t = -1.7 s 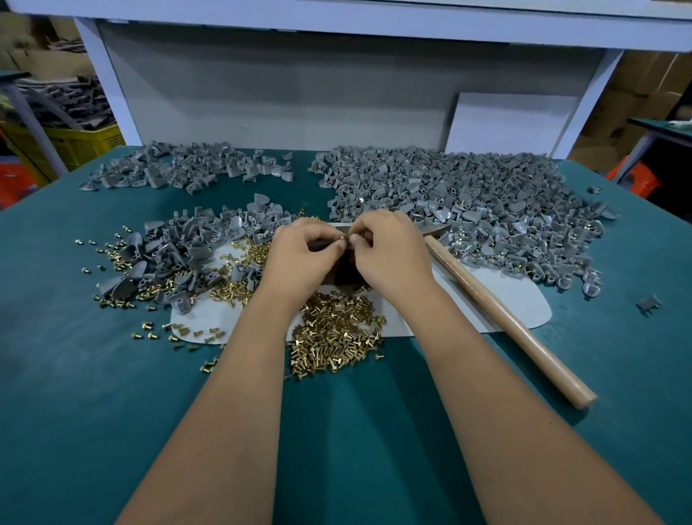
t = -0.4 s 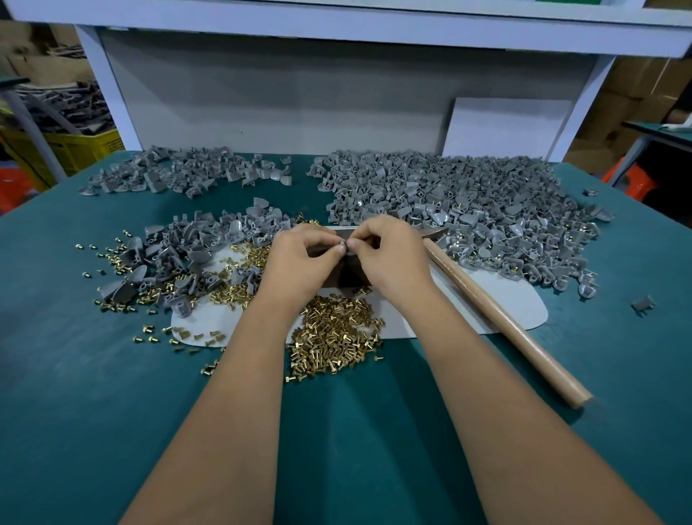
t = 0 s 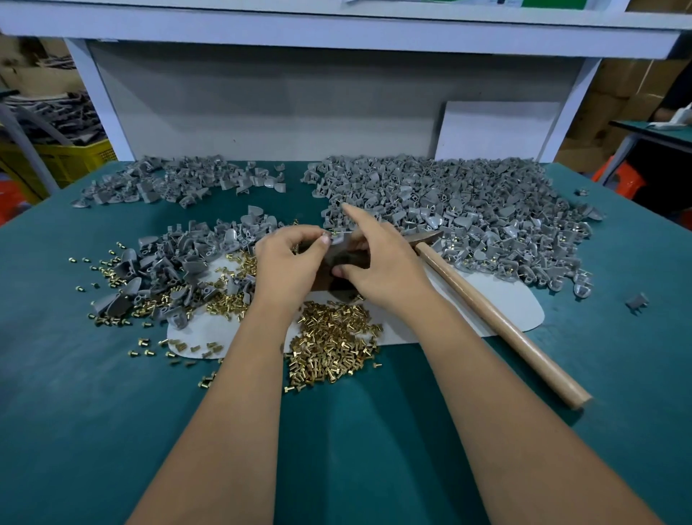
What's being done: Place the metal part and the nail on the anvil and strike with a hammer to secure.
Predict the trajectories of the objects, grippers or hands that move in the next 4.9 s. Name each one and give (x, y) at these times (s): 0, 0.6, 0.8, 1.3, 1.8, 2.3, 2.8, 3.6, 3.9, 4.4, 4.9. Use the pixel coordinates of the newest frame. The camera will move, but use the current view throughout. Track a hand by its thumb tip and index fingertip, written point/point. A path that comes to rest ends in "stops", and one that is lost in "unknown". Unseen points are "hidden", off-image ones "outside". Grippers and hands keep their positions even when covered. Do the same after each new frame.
wooden-handled hammer: (487, 311) (487, 311) (487, 311) (487, 311) (487, 311) (486, 308) (478, 268) (449, 254) (448, 249) (452, 256) (436, 275)
right hand: (331, 267)/(341, 199) (352, 240)/(343, 227) (347, 237)/(341, 239) (340, 234)/(338, 238) (341, 235)/(338, 240) (433, 261)/(452, 259) (433, 226)/(443, 217) (383, 215)/(369, 177) (382, 216)/(368, 173) (385, 223)/(362, 186) (384, 239)/(358, 187)

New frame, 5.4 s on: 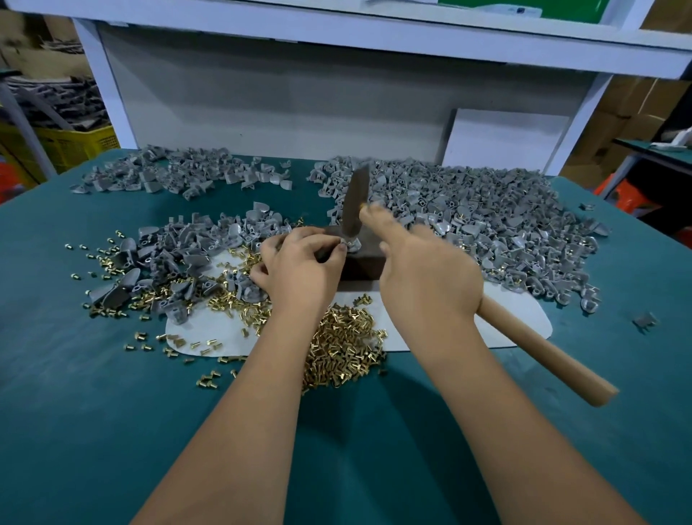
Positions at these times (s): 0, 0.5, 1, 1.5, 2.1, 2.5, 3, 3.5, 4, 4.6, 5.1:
wooden-handled hammer: (456, 286) (478, 281) (500, 321) stops
small gray metal part: (351, 245) (352, 243) (348, 229) (379, 225) (386, 226) (383, 229) (416, 194) hidden hidden hidden hidden
left hand: (344, 238)/(343, 243) (344, 236)/(347, 246) (340, 223)/(344, 223) (372, 233)/(375, 224) (393, 241)/(385, 217) (386, 245)/(379, 225) (351, 231)/(356, 220) (284, 225)/(289, 206) (236, 229)/(253, 211) (226, 234)/(247, 215) (312, 230)/(325, 223)
right hand: (395, 242)/(376, 187) (428, 235)/(421, 184) (447, 255)/(455, 241) (379, 235)/(379, 221) (384, 237)/(382, 223) (379, 242)/(375, 235) (423, 203)/(436, 194) (345, 260)/(326, 239) (271, 305)/(272, 305) (268, 304)/(253, 297) (325, 247)/(321, 228)

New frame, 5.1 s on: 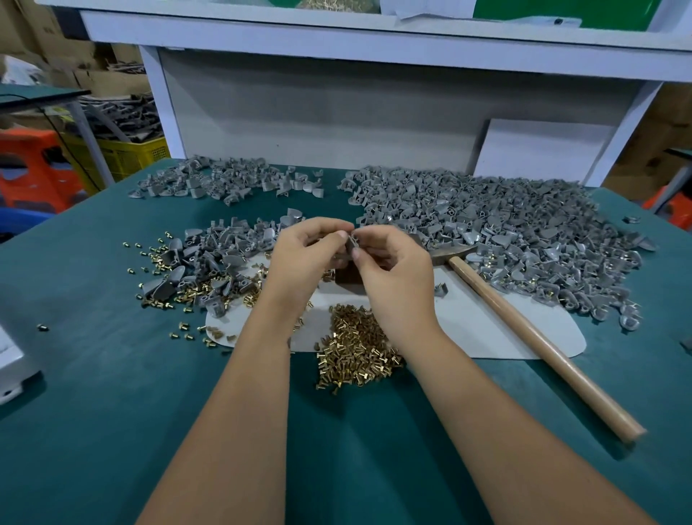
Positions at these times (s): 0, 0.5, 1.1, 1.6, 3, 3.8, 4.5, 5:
small gray metal part: (353, 241) (367, 241) (343, 233) (369, 242) (389, 252) (373, 247) (373, 252) (372, 254)
left hand: (342, 235)/(354, 228) (359, 245)/(357, 227) (347, 242)/(337, 221) (379, 249)/(368, 244) (382, 241)/(387, 245) (359, 245)/(366, 233) (366, 250)/(370, 250) (364, 251)/(368, 250)
right hand: (354, 251)/(350, 233) (378, 246)/(380, 227) (357, 294)/(347, 291) (362, 309)/(365, 308) (390, 248)/(395, 224) (390, 243)/(387, 242) (380, 248)/(373, 247) (377, 247)/(372, 251)

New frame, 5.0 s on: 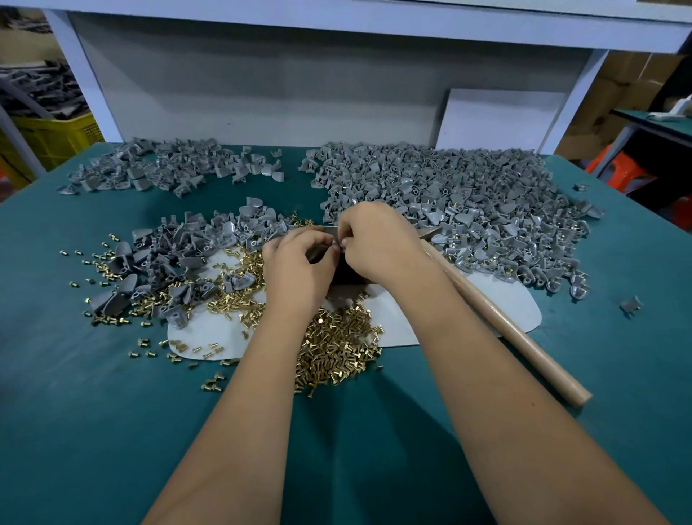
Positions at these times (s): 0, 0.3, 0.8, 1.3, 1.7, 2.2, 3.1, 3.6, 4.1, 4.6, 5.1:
wooden-handled hammer: (486, 308) (486, 308) (486, 308) (486, 308) (486, 308) (486, 308) (486, 308) (490, 307) (486, 284) (467, 269) (454, 289)
right hand: (343, 239)/(338, 243) (346, 238)/(342, 239) (344, 235)/(343, 244) (349, 237)/(343, 244) (347, 235)/(340, 237) (347, 242)/(343, 247) (362, 231)/(349, 230) (441, 246)/(447, 235) (456, 260)/(469, 251) (408, 230)/(402, 182) (396, 249)/(378, 207)

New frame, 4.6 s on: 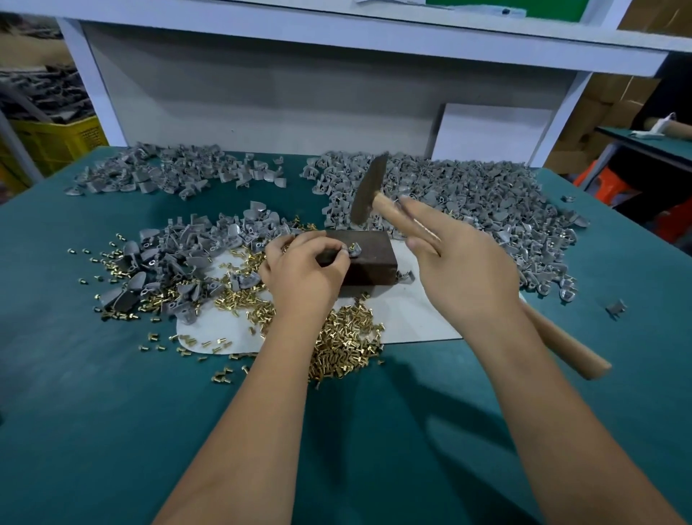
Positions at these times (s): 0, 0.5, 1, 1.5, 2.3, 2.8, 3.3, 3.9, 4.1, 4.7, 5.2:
wooden-handled hammer: (465, 268) (453, 287) (470, 262) (448, 295) (444, 292) (443, 298) (474, 301) (480, 312) (486, 298) (435, 283) (454, 268)
small gray metal part: (354, 250) (352, 251) (353, 250) (353, 249) (353, 248) (352, 249) (344, 236) (347, 239) (348, 246) stops
left hand: (344, 246)/(346, 249) (345, 247)/(344, 250) (347, 245)/(346, 250) (345, 247)/(345, 248) (345, 245)/(345, 248) (345, 246)/(345, 248) (335, 234)/(340, 237) (338, 232)/(346, 234) (339, 240)/(340, 240) stops
right hand: (411, 232)/(405, 187) (399, 250)/(382, 211) (423, 217)/(417, 168) (398, 260)/(385, 204) (399, 271)/(389, 212) (400, 265)/(391, 209) (437, 262)/(433, 217) (445, 267)/(445, 241) (449, 252)/(451, 236) (413, 270)/(387, 217) (407, 238)/(395, 189)

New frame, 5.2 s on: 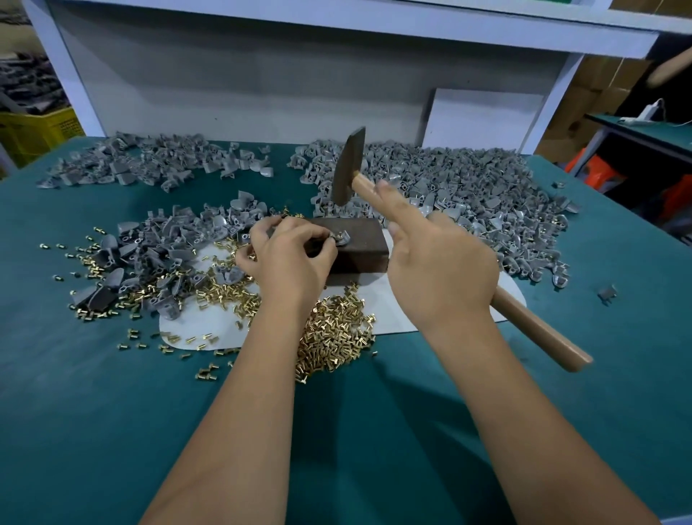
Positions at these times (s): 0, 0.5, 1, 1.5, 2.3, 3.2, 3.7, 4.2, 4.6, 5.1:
wooden-handled hammer: (446, 254) (442, 276) (445, 280) (485, 301) (476, 313) (476, 313) (478, 280) (462, 241) (457, 244) (472, 277)
right hand: (398, 225)/(384, 174) (392, 260)/(377, 203) (402, 249)/(390, 194) (449, 258)/(445, 250) (341, 226)/(341, 233) (392, 225)/(387, 217) (433, 242)/(445, 234) (393, 201)/(380, 160) (388, 202)/(369, 160) (427, 217)/(422, 196)

